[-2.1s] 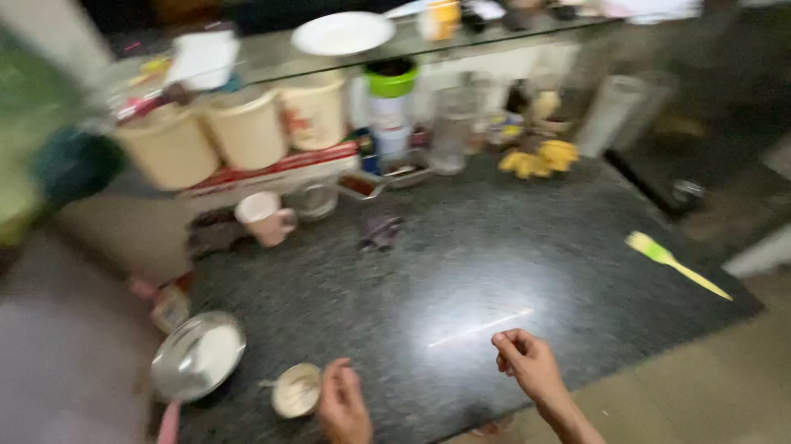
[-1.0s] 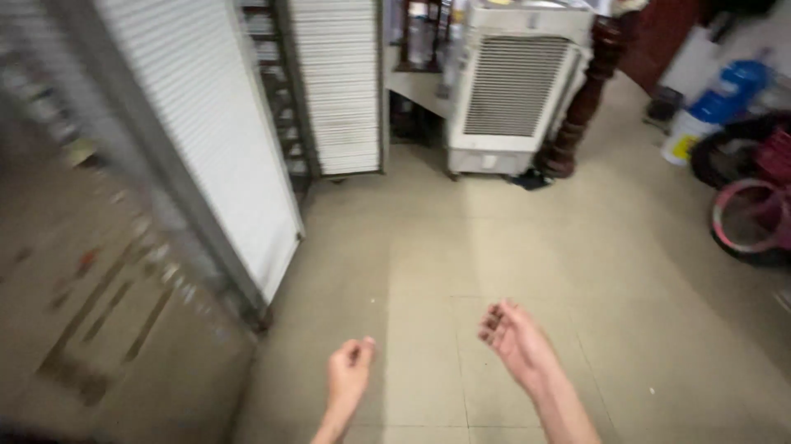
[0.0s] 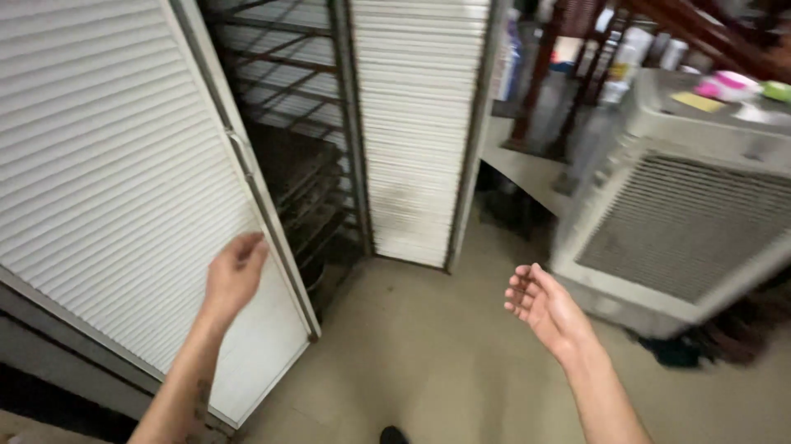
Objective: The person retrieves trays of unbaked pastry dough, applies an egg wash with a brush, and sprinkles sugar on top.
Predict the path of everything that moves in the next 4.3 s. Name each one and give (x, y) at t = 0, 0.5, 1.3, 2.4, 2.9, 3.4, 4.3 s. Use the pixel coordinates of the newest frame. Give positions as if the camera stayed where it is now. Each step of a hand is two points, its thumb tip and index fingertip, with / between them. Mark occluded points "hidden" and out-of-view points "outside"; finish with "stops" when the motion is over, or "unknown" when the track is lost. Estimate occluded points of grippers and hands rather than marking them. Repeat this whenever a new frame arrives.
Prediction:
white slatted cabinet door with handle: (142, 210) (122, 191) (187, 141) (133, 127) stops
baking tray with one rectangular pastry: hidden hidden hidden (210, 21) (210, 21) (162, 23) (226, 30)
left hand: (265, 247)/(259, 238) (233, 174)/(223, 169) (300, 196)/(257, 202) (184, 250)/(163, 235) (208, 69)/(204, 77) (150, 52)/(155, 55) (204, 77)/(200, 78)
right hand: (537, 266)/(521, 270) (494, 174)/(478, 182) (389, 114)/(372, 124) (336, 116)/(319, 123) (345, 99)/(328, 106) (363, 101)/(346, 110) (366, 107)/(351, 117)

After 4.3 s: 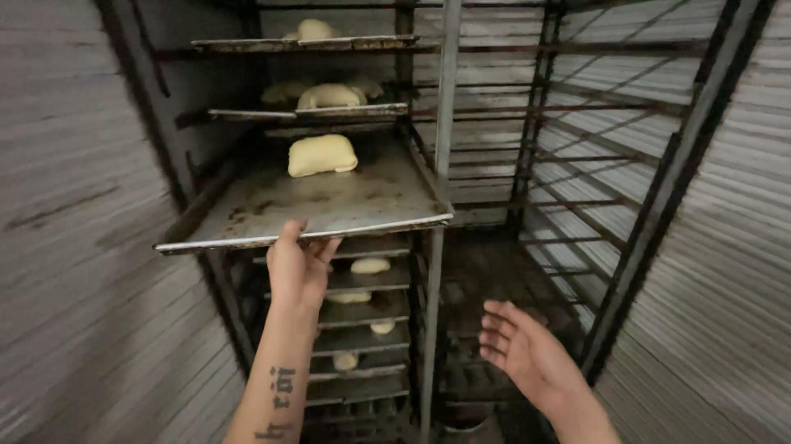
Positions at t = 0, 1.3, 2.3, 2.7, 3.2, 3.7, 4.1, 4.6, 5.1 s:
baking tray with one rectangular pastry: (315, 187) outside outside outside outside outside outside outside outside
right hand: (513, 305)/(485, 308) outside outside outside outside outside outside outside outside

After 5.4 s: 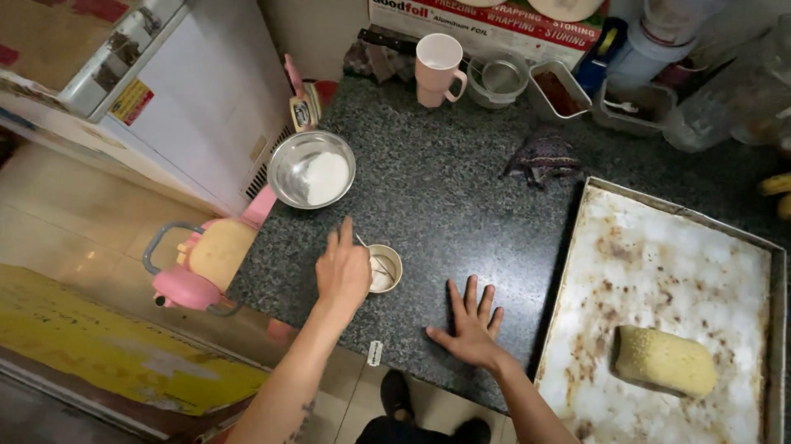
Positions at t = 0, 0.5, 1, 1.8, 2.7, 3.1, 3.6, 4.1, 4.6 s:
left hand: (360, 262)/(361, 259) (370, 263)/(368, 266) (379, 261)/(377, 273) (374, 275)/(369, 273) outside outside outside (733, 404)/(721, 399) (726, 406)/(711, 403)
right hand: (429, 329)/(451, 282) (428, 329)/(452, 282) (428, 331)/(452, 285) (428, 333)/(452, 286) outside outside outside outside outside

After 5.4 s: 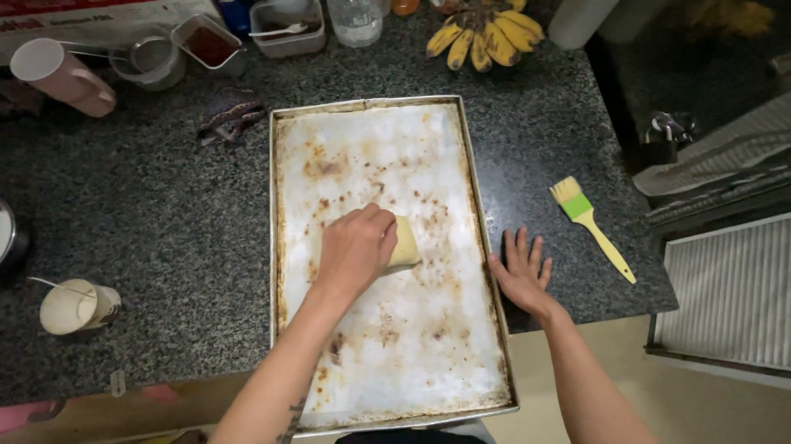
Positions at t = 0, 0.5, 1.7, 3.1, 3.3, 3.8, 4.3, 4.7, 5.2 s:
baking tray with one rectangular pastry: (381, 253) (381, 253) (381, 253) (386, 296) (394, 331) outside outside outside outside
left hand: (394, 228)/(388, 232) (402, 228)/(398, 231) (115, 372)/(121, 368) outside/(293, 435) outside outside outside outside outside
right hand: (492, 255)/(509, 232) (494, 258)/(511, 233) (483, 233)/(507, 208) (534, 396)/(515, 379) outside/(548, 437) outside outside outside outside

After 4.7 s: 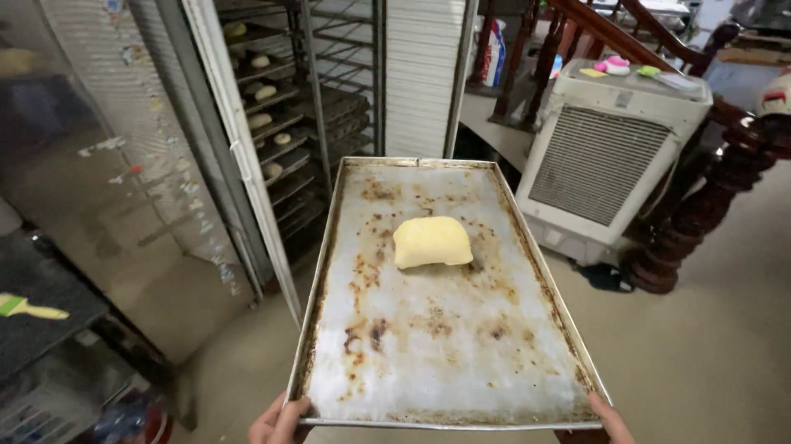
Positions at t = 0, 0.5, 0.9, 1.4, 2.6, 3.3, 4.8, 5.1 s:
baking tray with one rectangular pastry: (433, 274) (429, 214) (440, 164) (421, 118) (379, 47) (358, 39) (386, 21) (386, 21)
left hand: (299, 408)/(304, 391) (306, 334)/(309, 320) (365, 266)/(362, 259) (381, 205)/(375, 202) (348, 88)/(350, 94) (333, 66)/(327, 80) (419, 46)/(419, 37) (303, 79)/(296, 91)
right hand: (591, 393)/(569, 383) (578, 306)/(561, 297) (564, 218)/(546, 215) (523, 145)/(506, 145) (428, 63)/(419, 70) (397, 46)/(389, 66) (368, 66)/(366, 75) (370, 70)/(368, 79)

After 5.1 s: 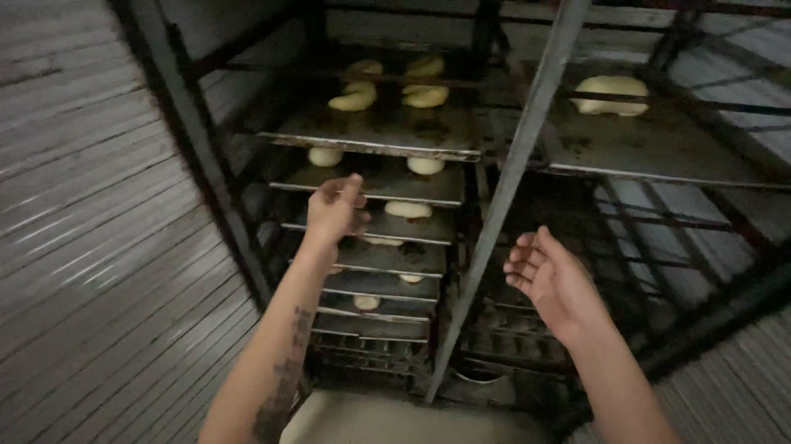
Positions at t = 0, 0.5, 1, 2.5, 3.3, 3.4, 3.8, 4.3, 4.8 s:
baking tray with four croissants: (383, 109) (350, 103) (322, 111) outside outside outside outside outside outside
left hand: (358, 179)/(354, 188) (334, 131)/(346, 139) (304, 157)/(302, 166) outside unknown
right hand: (544, 227)/(522, 243) (563, 255)/(535, 268) (562, 266)/(533, 278) outside outside outside outside outside (23, 276)/(26, 291)

